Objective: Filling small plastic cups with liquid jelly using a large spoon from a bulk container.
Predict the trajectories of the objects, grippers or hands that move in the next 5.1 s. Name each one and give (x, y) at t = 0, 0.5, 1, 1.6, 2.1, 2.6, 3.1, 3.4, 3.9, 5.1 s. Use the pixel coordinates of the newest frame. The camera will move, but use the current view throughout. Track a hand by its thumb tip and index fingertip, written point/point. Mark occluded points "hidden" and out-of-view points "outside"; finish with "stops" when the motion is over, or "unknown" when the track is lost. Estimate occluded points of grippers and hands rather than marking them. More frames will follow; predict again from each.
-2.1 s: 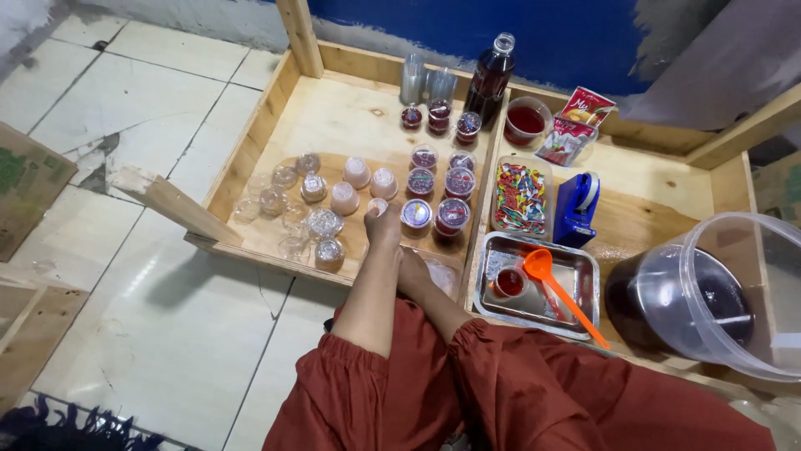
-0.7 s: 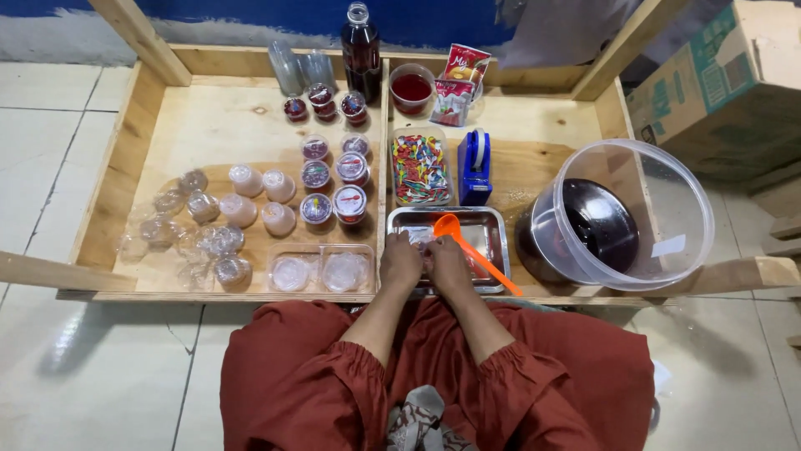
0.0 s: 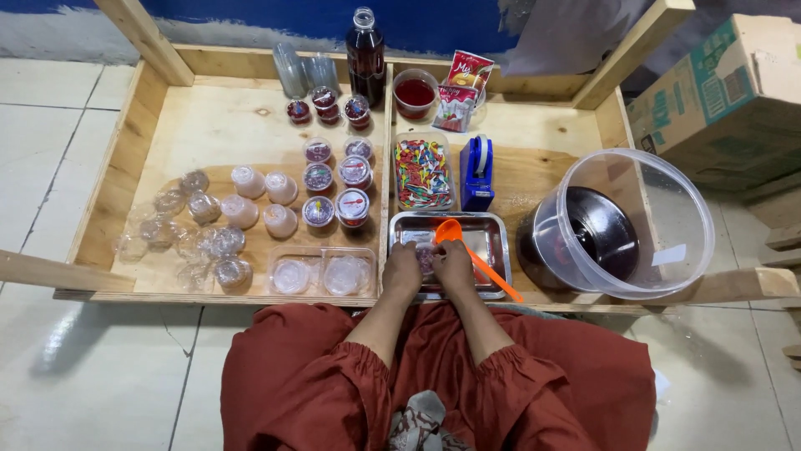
left hand: (411, 262)/(411, 244) (416, 266)/(412, 242) (410, 265)/(411, 234) (423, 271)/(411, 247) (411, 265)/(404, 237) (427, 274)/(415, 240) (419, 263)/(411, 237) (413, 268)/(410, 240) stops

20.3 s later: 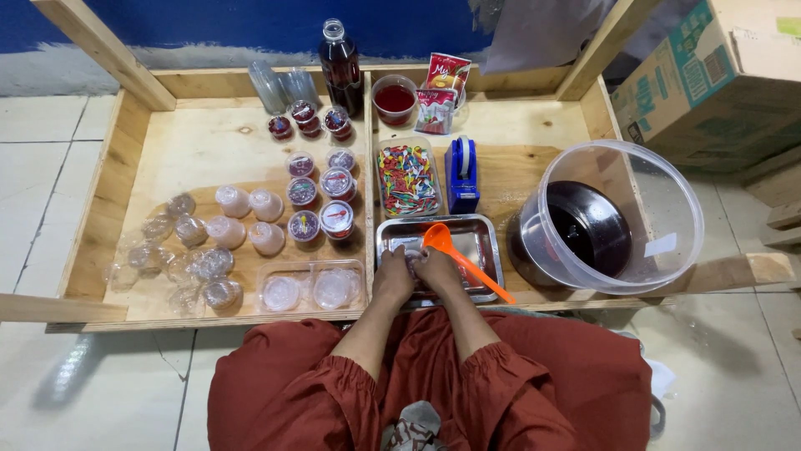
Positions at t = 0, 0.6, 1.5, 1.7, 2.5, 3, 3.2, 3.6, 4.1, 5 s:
left hand: (410, 267)/(400, 249) (411, 265)/(400, 251) (408, 277)/(397, 247) (403, 273)/(397, 247) (409, 267)/(400, 249) (407, 269)/(400, 248) (407, 271)/(399, 247) (409, 274)/(398, 244) (401, 272)/(394, 242) (408, 229)/(404, 209)
right hand: (412, 262)/(422, 256) (413, 265)/(420, 255) (413, 259)/(422, 257) (414, 262)/(422, 258) (413, 264)/(420, 255) (413, 264)/(418, 255) (413, 267)/(420, 255) (410, 271)/(418, 258) (420, 256)/(421, 250) (436, 217)/(432, 211)

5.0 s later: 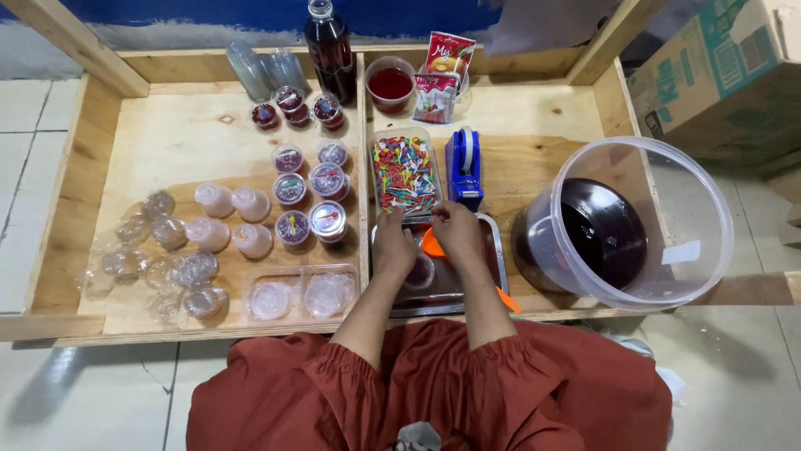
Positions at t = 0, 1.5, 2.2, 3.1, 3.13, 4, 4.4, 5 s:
tiny colored plastic spoon: (423, 217) (409, 233) (418, 248) hidden hidden hidden hidden hidden
strip of clear tape: hidden hidden hidden (468, 187) (468, 187) (469, 205) (453, 216) (416, 254)
left hand: (406, 234)/(402, 211) (401, 232)/(405, 226) (404, 256)/(407, 246) (462, 193)/(459, 185) (462, 194)/(459, 187) (472, 214)/(471, 208) (451, 220)/(446, 213) (414, 262)/(416, 248)
right hand: (436, 222)/(432, 214) (417, 244)/(414, 236) (427, 253)/(423, 245) (477, 186)/(477, 185) (477, 186)/(476, 186) (469, 204)/(471, 205) (463, 216)/(462, 214) (417, 248)/(420, 246)

